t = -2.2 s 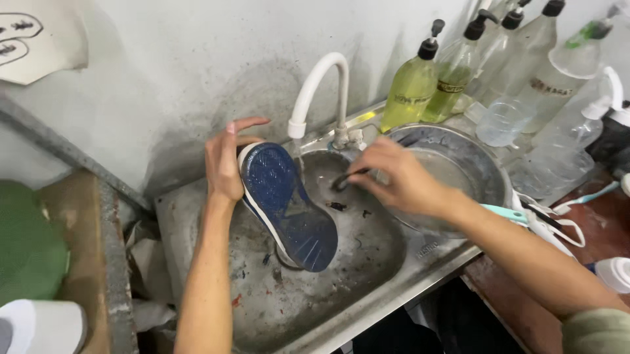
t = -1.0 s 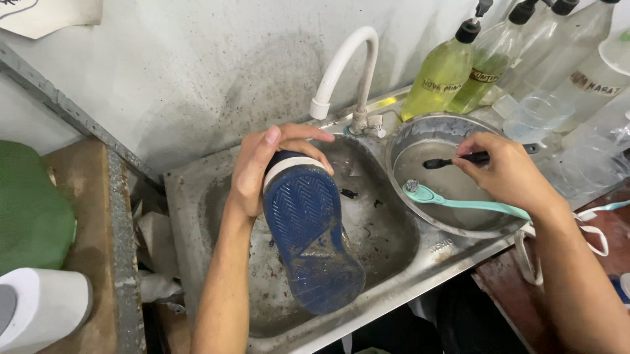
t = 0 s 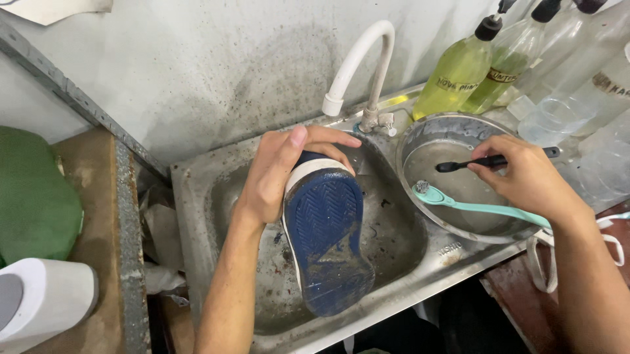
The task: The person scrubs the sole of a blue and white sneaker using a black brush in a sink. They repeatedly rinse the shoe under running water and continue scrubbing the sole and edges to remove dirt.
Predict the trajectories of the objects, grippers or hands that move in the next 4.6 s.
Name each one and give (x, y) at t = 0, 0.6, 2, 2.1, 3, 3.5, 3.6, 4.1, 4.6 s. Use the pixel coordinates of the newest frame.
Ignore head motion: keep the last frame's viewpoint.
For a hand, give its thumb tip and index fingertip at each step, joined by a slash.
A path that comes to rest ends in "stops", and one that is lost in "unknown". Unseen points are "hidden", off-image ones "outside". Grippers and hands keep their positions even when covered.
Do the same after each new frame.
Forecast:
black brush: (494, 160) (485, 155) (384, 174) (403, 135) (408, 138) (391, 180) (412, 130) (390, 175) (386, 188)
left hand: (299, 128)/(356, 147) (303, 120)/(355, 146) (286, 114)/(335, 140) (290, 113)/(337, 137) (290, 114)/(335, 130) (289, 112)/(336, 136) (293, 113)/(335, 135) (288, 109)/(333, 141) (285, 115)/(331, 138)
right hand: (473, 169)/(475, 161) (469, 158)/(463, 152) (342, 212)/(347, 220) (361, 165)/(358, 171) (366, 162)/(365, 166) (345, 208)/(354, 218) (367, 150)/(367, 154) (356, 210)/(346, 211) (342, 221)/(340, 222)

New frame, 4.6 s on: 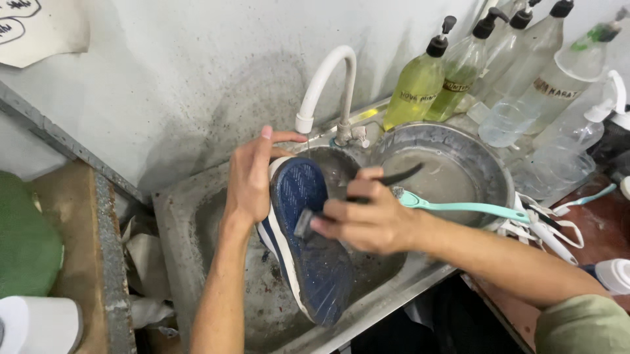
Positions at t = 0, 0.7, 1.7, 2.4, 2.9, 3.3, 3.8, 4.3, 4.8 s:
blue and white sneaker: (305, 241) (305, 241) (306, 242) (304, 245) (306, 245) (303, 248) (305, 247) (308, 244) (308, 199)
black brush: (360, 195) (360, 186) (369, 157) (350, 188) (358, 122) (428, 159) (465, 166) (450, 159) (479, 156)
left hand: (261, 135)/(306, 153) (263, 132)/(308, 146) (268, 133)/(310, 144) (260, 133)/(307, 159) (267, 135)/(312, 141) (259, 141)/(320, 152) (270, 145)/(322, 157) (270, 140)/(317, 158) (256, 120)/(281, 118)
right hand: (322, 229)/(321, 231) (324, 221)/(321, 222) (333, 187)/(329, 188) (316, 235)/(313, 234) (317, 175)/(306, 170) (390, 179)/(385, 168) (456, 173)/(440, 168) (442, 164)/(433, 154) (474, 162)/(465, 149)

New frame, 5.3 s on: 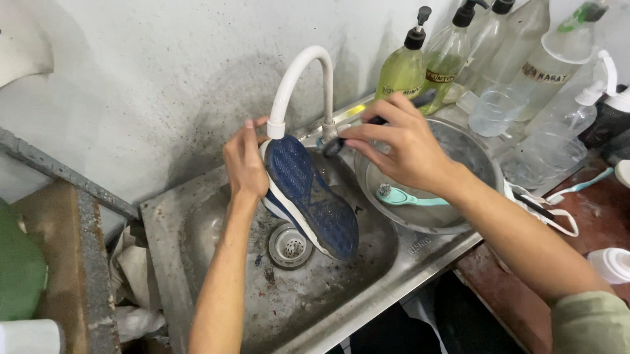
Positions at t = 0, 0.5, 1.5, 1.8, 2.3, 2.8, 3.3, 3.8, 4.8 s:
blue and white sneaker: (305, 199) (307, 204) (287, 193) (278, 191) (293, 193) (291, 190) (303, 192) (289, 197) (278, 212)
black brush: (378, 122) (327, 118) (326, 157) (323, 164) (327, 133) (325, 171) (331, 120) (319, 169) (389, 141)
left hand: (245, 124)/(270, 119) (254, 120)/(279, 119) (220, 109)/(256, 108) (211, 115)/(249, 109) (220, 115)/(258, 108) (238, 111)/(268, 108) (240, 110)/(270, 107) (229, 118)/(262, 116) (199, 128)/(244, 120)
right hand: (347, 142)/(345, 137) (296, 142)/(300, 140) (297, 179)/(298, 179) (296, 189)/(298, 187) (298, 148)/(297, 148) (297, 194)/(300, 194) (297, 133)/(300, 131) (290, 191)/(295, 191) (363, 150)/(362, 141)

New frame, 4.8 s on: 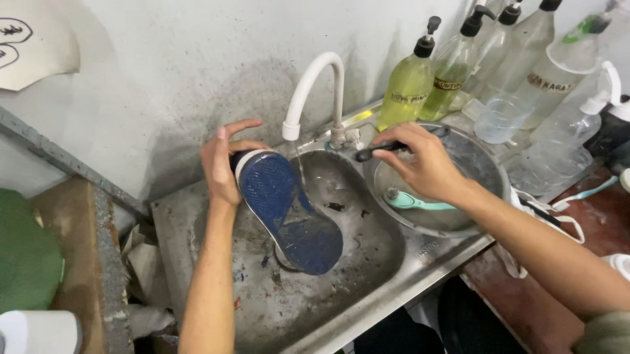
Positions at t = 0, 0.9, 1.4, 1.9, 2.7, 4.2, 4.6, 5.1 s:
blue and white sneaker: (289, 211) (301, 192) (302, 195) (301, 194) (317, 195) (292, 197) (293, 197) (287, 198)
black brush: (400, 145) (364, 152) (320, 169) (326, 193) (327, 147) (335, 180) (335, 180) (317, 207)
left hand: (217, 128)/(259, 122) (256, 132)/(280, 126) (269, 133)/(285, 123) (260, 136)/(281, 121) (287, 138)/(286, 129) (254, 126)/(267, 112) (274, 153)/(266, 122) (255, 131)/(263, 122)
right hand: (374, 153)/(373, 144) (344, 161)/(336, 152) (307, 160)/(311, 162) (309, 189)/(312, 193) (316, 141)/(317, 146) (324, 174)/(320, 185) (324, 177)/(319, 189) (304, 203)/(303, 208)

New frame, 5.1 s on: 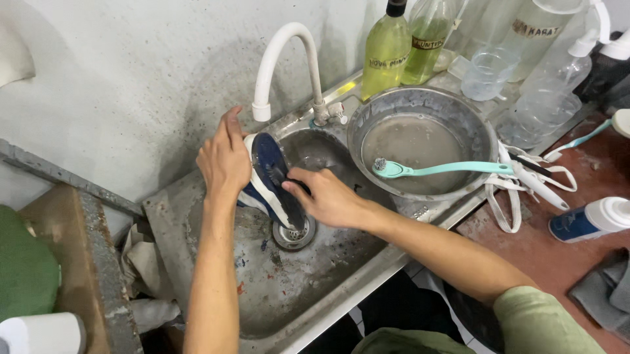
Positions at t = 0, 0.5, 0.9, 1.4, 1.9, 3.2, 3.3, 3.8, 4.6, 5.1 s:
blue and white sneaker: (273, 182) (277, 182) (281, 181) (278, 183) (276, 185) (276, 188) (277, 188) (279, 176) (247, 182) (287, 213)
black brush: (303, 187) (299, 156) (301, 156) (310, 170) (298, 160) (325, 179) (330, 172) (324, 171) (361, 155) (416, 122)
left hand: (230, 117)/(239, 107) (239, 115)/(246, 108) (246, 111)/(255, 108) (237, 120)/(247, 114) (234, 123)/(245, 113) (238, 128)/(246, 118) (245, 127)/(251, 116) (258, 135)/(233, 121) (196, 144)/(186, 135) (241, 149)/(259, 129)
right hand: (288, 184)/(289, 190) (287, 151)/(289, 156) (289, 149)/(295, 162) (296, 164)/(301, 177) (284, 158)/(292, 169) (312, 177)/(318, 187) (316, 172)/(322, 181) (313, 172)/(311, 183) (351, 162)/(343, 150) (415, 132)/(418, 116)

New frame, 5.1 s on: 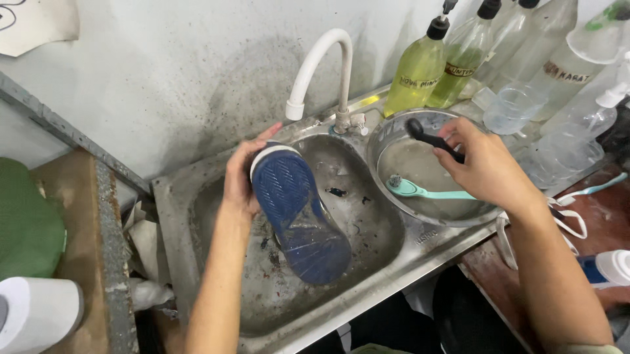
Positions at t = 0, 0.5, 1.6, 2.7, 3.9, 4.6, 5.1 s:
blue and white sneaker: (297, 213) (308, 217) (302, 218) (255, 194) (294, 172) (306, 177) (290, 173)
black brush: (440, 143) (446, 142) (443, 148) (443, 157) (345, 147) (337, 145) (332, 182)
left hand: (263, 142)/(282, 125) (267, 138)/(291, 124) (266, 140)/(289, 144) (213, 131)/(224, 123) (270, 118)/(261, 120) (272, 128)/(262, 126) (260, 123)/(250, 118)
right hand: (437, 152)/(443, 137) (445, 150)/(446, 139) (442, 153)/(446, 145) (439, 159)/(438, 153) (342, 151)/(332, 138) (330, 144)/(319, 131) (325, 184)/(312, 176)

